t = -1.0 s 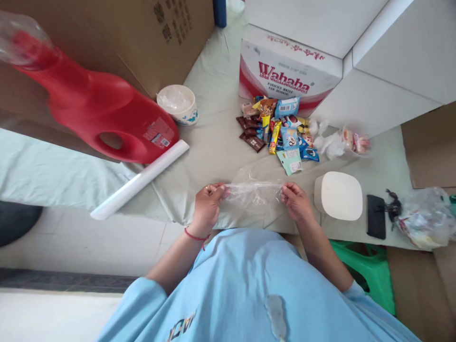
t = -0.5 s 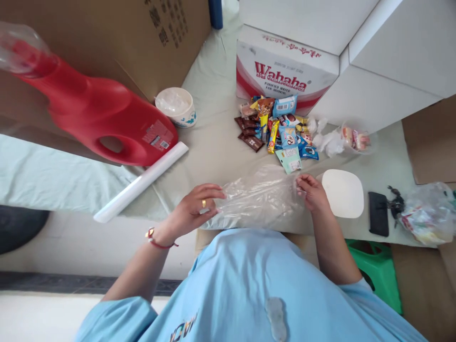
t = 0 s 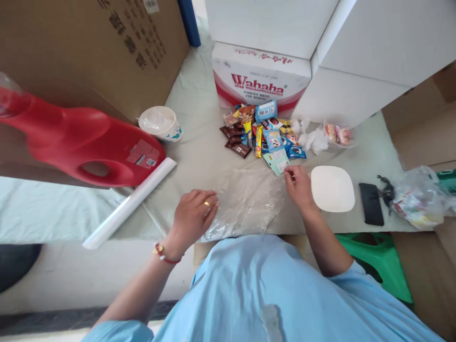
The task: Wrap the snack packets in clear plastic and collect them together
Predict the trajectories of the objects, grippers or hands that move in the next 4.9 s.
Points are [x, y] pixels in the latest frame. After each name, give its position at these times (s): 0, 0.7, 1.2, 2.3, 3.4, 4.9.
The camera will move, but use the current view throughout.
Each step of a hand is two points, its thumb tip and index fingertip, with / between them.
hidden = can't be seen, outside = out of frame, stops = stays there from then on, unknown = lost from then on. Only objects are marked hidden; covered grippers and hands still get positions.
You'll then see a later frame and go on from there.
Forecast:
mint green snack packet: [276, 161] [276, 161] [282, 167] [252, 203] [264, 196] [261, 201]
light blue snack packet: [273, 141] [273, 141] [273, 141] [273, 142] [287, 166] [287, 166]
light blue snack packet: [266, 111] [266, 111] [266, 111] [266, 111] [266, 111] [287, 115]
left hand: [217, 203]/[219, 201] [231, 198]/[230, 180] [231, 198]/[230, 180] [226, 197]/[225, 180] stops
right hand: [284, 173]/[281, 170] [285, 167]/[287, 159] [285, 172]/[291, 159] [272, 149]/[280, 136] [266, 203]/[261, 193] [271, 136]/[269, 131]

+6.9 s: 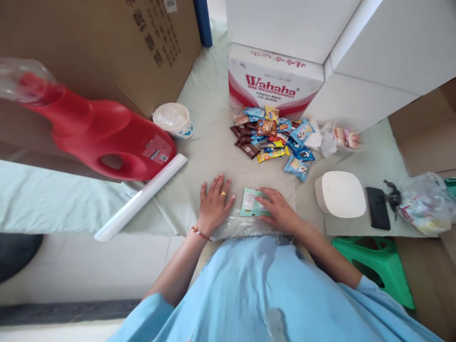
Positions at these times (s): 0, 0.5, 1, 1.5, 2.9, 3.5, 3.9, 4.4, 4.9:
clear plastic sheet: [255, 207] [255, 207] [252, 194] [255, 190] [258, 201] [255, 200] [250, 192] [321, 149] [339, 131]
mint green snack packet: [254, 202] [258, 196] [258, 196] [258, 195] [258, 196] [255, 197] [251, 190] [324, 147] [340, 130]
left hand: [232, 197]/[230, 181] [211, 228]/[224, 221] [209, 190]/[206, 181] [250, 197]/[258, 187] [254, 202]/[256, 204] [254, 214]/[260, 205] [232, 220]/[241, 218] [228, 215]/[233, 213] [230, 213]/[234, 212]
right hand: [259, 217]/[254, 202] [282, 234]/[277, 232] [289, 195]/[286, 195] [261, 176]/[261, 167] [254, 215]/[247, 207] [267, 206]/[265, 206] [232, 204]/[237, 195] [325, 149]/[323, 142] [350, 124]/[351, 123]

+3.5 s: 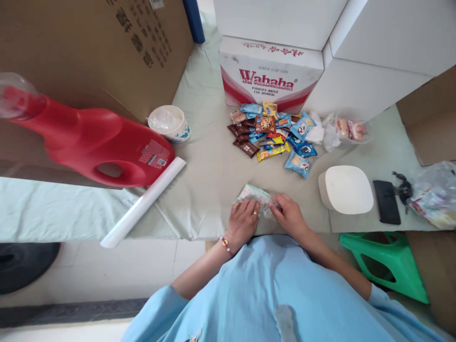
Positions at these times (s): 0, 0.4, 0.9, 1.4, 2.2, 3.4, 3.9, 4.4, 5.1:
clear plastic sheet: [256, 199] [251, 191] [322, 143] [341, 122] hidden hidden hidden hidden hidden
mint green snack packet: [254, 197] [250, 190] [325, 141] [342, 121] [352, 119] stops
clear plastic sheet: hidden hidden hidden hidden [335, 136] [257, 191] [264, 191] [262, 199] [264, 197]
left hand: [256, 213]/[262, 203] [234, 220]/[243, 218] [230, 215]/[235, 213] [231, 213]/[235, 212] [230, 216]/[235, 213] [255, 200]/[253, 198] [248, 195]/[244, 200] [241, 189]/[240, 193] [261, 195]/[258, 199]
right hand: [269, 204]/[267, 204] [233, 204]/[237, 194] [327, 142]/[325, 135] [354, 113]/[355, 112] [332, 141]/[333, 142] [306, 163]/[306, 155] [273, 192]/[275, 195] [285, 185]/[282, 186] [268, 195]/[269, 196]

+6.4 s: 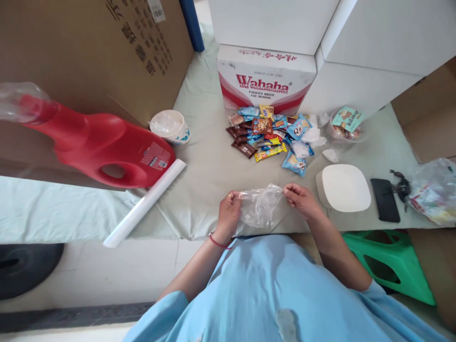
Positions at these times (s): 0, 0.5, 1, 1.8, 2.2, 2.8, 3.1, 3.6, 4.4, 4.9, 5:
clear plastic sheet: [261, 205] [260, 197] [254, 183] [258, 196] [250, 192] [256, 197] [260, 197] [259, 197] [254, 199] stops
light blue snack packet: [294, 163] [294, 163] [294, 163] [294, 163] [294, 163] [294, 163] [294, 163] [294, 163] [285, 175] [253, 195] [253, 195]
left hand: [244, 193]/[243, 197] [228, 188]/[235, 197] [241, 199]/[244, 200] [242, 187]/[244, 191] [204, 193]/[204, 197] [242, 194]/[245, 181] [241, 191]/[242, 175] [235, 196]/[235, 182] [240, 204]/[235, 186] unknown
right hand: [283, 189]/[284, 193] [306, 185]/[308, 186] [259, 192]/[265, 185] [276, 191]/[279, 193] [285, 191]/[287, 194] [279, 192]/[281, 183] [292, 193]/[288, 191] [293, 189]/[294, 188] [288, 187]/[294, 171] [266, 185]/[266, 186] [263, 188]/[263, 180]

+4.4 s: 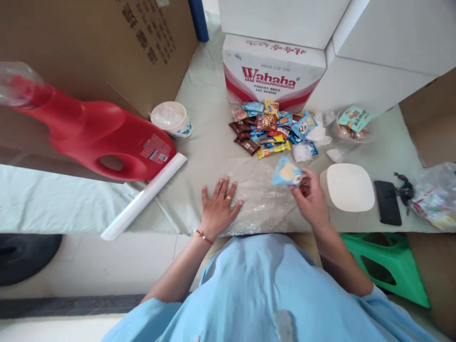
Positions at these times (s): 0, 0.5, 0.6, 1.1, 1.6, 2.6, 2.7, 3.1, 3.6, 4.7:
clear plastic sheet: [256, 197] [256, 197] [256, 197] [256, 197] [256, 197] [255, 196] [255, 197] [256, 196] [260, 196] [255, 184]
light blue snack packet: [288, 174] [254, 193] [254, 193] [279, 181] [258, 189] stops
right hand: [291, 186]/[298, 170] [268, 183]/[268, 184] [265, 186]/[265, 178] [284, 189]/[278, 175] [274, 187]/[271, 174] [285, 200]/[285, 195] [291, 199]/[293, 197] [281, 212]/[279, 212] [305, 214]/[304, 218] [287, 175]/[284, 174]

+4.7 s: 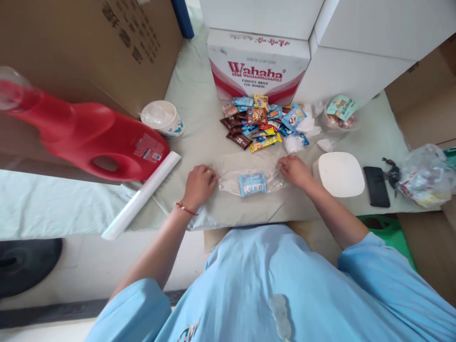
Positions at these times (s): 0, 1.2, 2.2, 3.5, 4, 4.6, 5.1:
clear plastic sheet: [249, 178] [247, 179] [248, 184] [241, 178] [297, 147] [346, 113] [352, 110]
light blue snack packet: [252, 184] [256, 184] [248, 185] [241, 178] [297, 147] [346, 114] [352, 110]
left hand: [217, 176]/[216, 178] [248, 190]/[254, 181] unknown
right hand: [280, 167]/[277, 166] [244, 161]/[242, 161] [254, 196]/[244, 193] [239, 181]/[243, 180] [305, 148]/[300, 145] [355, 111]/[350, 112] [338, 146]/[328, 143]

